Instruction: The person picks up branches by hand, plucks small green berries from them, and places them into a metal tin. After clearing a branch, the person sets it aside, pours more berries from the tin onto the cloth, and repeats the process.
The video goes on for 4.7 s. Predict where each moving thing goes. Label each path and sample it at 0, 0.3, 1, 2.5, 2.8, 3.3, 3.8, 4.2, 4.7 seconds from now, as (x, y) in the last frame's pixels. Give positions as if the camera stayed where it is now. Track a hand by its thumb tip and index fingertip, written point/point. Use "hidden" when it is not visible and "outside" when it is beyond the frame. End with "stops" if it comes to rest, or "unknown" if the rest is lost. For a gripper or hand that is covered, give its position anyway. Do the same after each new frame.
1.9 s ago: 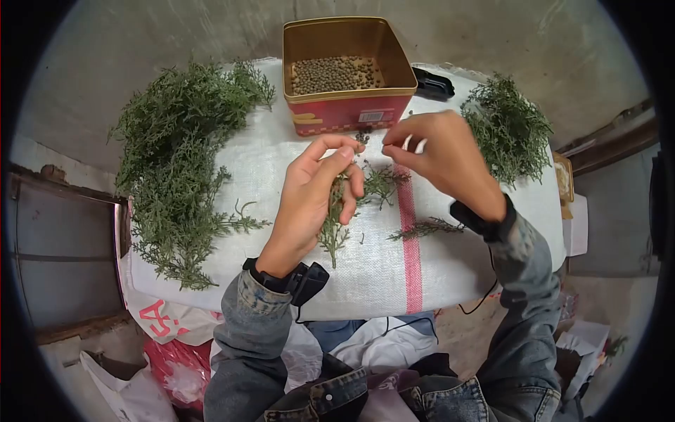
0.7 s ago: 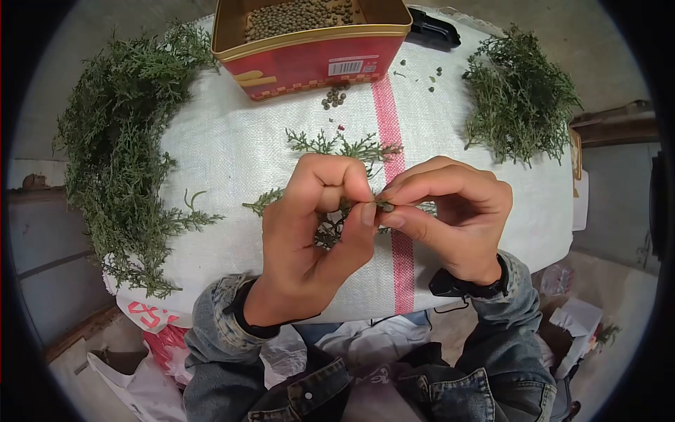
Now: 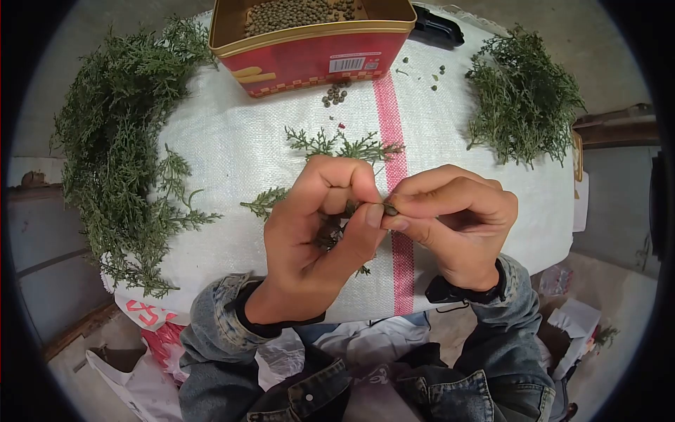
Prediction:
bunch of green sprigs with berries: (337, 228) (338, 228) (338, 265) (247, 267) (290, 267) (343, 256) (339, 257) (352, 253) (352, 252)
small slender green sprig: hidden hidden (422, 207) (310, 239) hidden hidden hidden hidden hidden
left hand: (367, 207)/(368, 191) (376, 208)/(376, 188) (388, 232)/(376, 212) (192, 179)/(215, 189) (283, 181)/(305, 195) (380, 214)/(384, 208) (360, 209)/(368, 207) (367, 208)/(369, 206) (369, 205)/(371, 197)
right hand: (396, 223)/(398, 207) (396, 221)/(399, 201) (458, 227)/(462, 208) (357, 99)/(353, 87) (387, 101)/(379, 88) (419, 202)/(407, 184) (410, 201)/(398, 177) (399, 220)/(391, 194) (394, 225)/(388, 197)

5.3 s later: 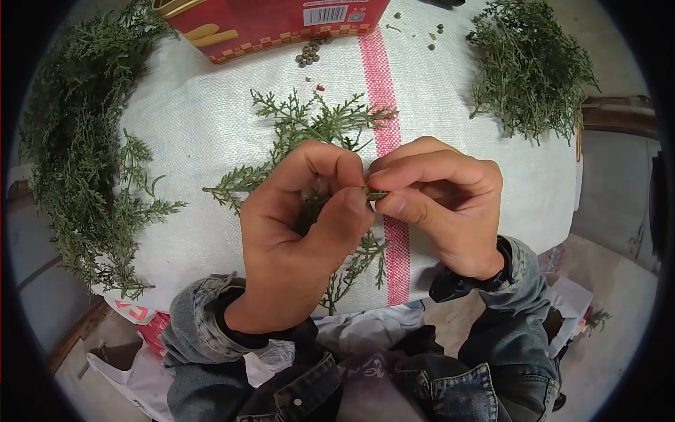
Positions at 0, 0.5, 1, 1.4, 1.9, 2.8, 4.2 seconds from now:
bunch of green sprigs with berries: (346, 253) (356, 252) (354, 255) (352, 256) (331, 268) (352, 292) (357, 302)
branching green sprig: (322, 116) (322, 116) (322, 116) (322, 116) (322, 116) (322, 116) (446, 284)
left hand: (363, 188)/(363, 179) (352, 170)/(356, 176) (353, 178)/(358, 178) (353, 176)/(361, 176) (362, 183)/(375, 190) (380, 207)/(391, 222) (383, 222)/(378, 240)
right hand: (386, 216)/(380, 180) (383, 208)/(377, 176) (380, 204)/(375, 174) (380, 202)/(371, 175) (402, 206)/(395, 169) (321, 144)/(338, 100) (417, 96)/(409, 71)

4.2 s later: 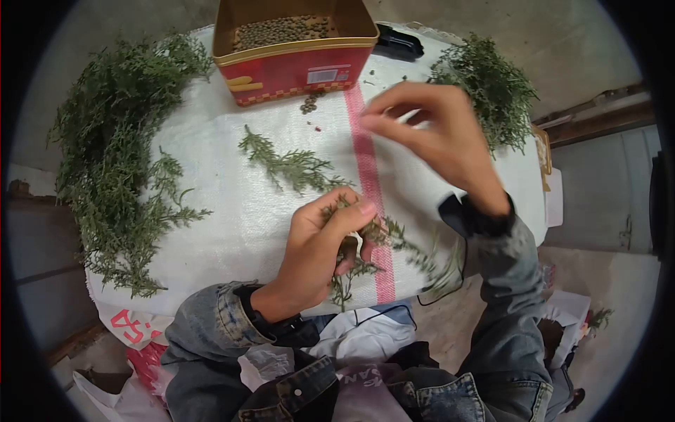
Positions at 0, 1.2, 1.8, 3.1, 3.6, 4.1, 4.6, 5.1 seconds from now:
bunch of green sprigs with berries: (350, 262) (357, 245) (349, 230) (340, 230) (341, 231) (340, 229) (335, 233) (343, 227)
left hand: (363, 201)/(361, 217) (362, 191)/(371, 195) (348, 191)/(349, 186) (352, 197)/(345, 190) (354, 204)/(350, 193) (358, 197)/(356, 191) (356, 191)/(355, 185) (361, 190)/(350, 178)
right hand: (377, 126)/(373, 113) (401, 156)/(388, 149) (376, 188)/(366, 170) (369, 207)/(363, 185) (368, 206)/(366, 186) (375, 198)/(368, 185) (370, 197)/(364, 180) (372, 193)/(366, 173)

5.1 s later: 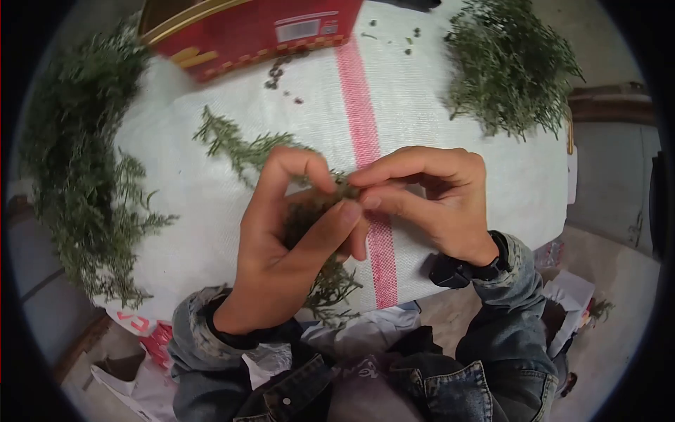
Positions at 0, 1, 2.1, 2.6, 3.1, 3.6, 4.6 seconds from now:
bunch of green sprigs with berries: (322, 264) (325, 264) (321, 275) (203, 319) (241, 305) (258, 302) (285, 358)
thin-stemmed green sprig: (334, 178) (334, 178) (334, 178) (334, 178) (311, 176) (342, 184) (392, 236)
left hand: (348, 206)/(334, 185) (337, 204)/(339, 190) (352, 225)/(342, 204) (220, 278)/(208, 222) (278, 263)/(262, 186) (285, 234)/(287, 210) (345, 340)/(335, 299)
right hand: (369, 201)/(360, 173) (372, 211)/(361, 189) (370, 208)/(356, 193) (310, 188)/(314, 136) (353, 243)/(351, 217) (411, 219)/(412, 212) (428, 333)/(442, 301)

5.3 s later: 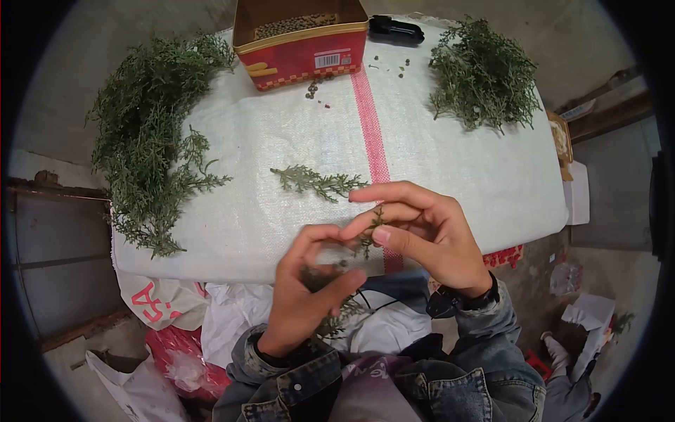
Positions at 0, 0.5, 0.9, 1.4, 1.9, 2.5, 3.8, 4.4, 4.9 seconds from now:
bunch of green sprigs with berries: (327, 298) (324, 283) (323, 275) (310, 285) (297, 275) (286, 271) (321, 284) (326, 278) (320, 278)
thin-stemmed green sprig: (373, 232) (400, 275) (384, 277) (324, 261) hidden hidden hidden hidden hidden
left hand: (357, 269)/(350, 245) (365, 248)/(364, 211) (358, 246)/(364, 226) (334, 237)/(351, 221) (289, 229)/(307, 236) (280, 226)/(289, 224) (349, 262)/(335, 250) (351, 258)/(339, 249) (346, 253)/(332, 244)
right hand: (379, 231)/(367, 198) (381, 242)/(363, 186) (367, 247)/(352, 176) (346, 231)/(350, 168) (329, 100)/(326, 93) (306, 94)/(301, 86) (360, 267)/(358, 241) (362, 264)/(364, 241) (357, 260)/(357, 234)

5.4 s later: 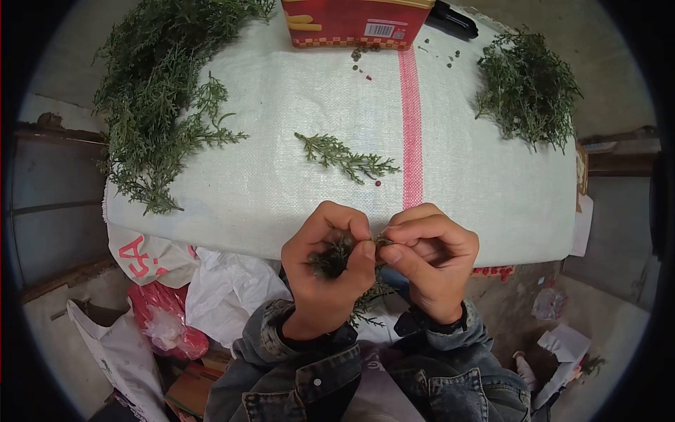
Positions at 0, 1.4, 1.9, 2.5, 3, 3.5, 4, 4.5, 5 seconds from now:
bunch of green sprigs with berries: (340, 269) (335, 263) (331, 263) (336, 265) (333, 268) (333, 265) (336, 262) (318, 260) (314, 259)
feathery green sprig: (345, 157) (345, 157) (345, 157) (345, 157) (345, 157) (345, 157) (345, 157) (345, 157) (332, 151)
left hand: (372, 241)/(361, 233) (365, 239)/(359, 233) (365, 247)/(362, 241) (365, 245)/(359, 238) (361, 239)/(352, 236) (358, 241)/(351, 233) (358, 238)/(353, 232) (359, 259)/(320, 242) (350, 240)/(345, 208)
right hand: (384, 256)/(392, 231) (372, 258)/(375, 240) (375, 264)/(379, 242) (377, 262)/(378, 242) (370, 257)/(372, 239) (367, 255)/(367, 238) (366, 253)/(368, 230) (460, 196)/(453, 179) (400, 176)/(401, 164)

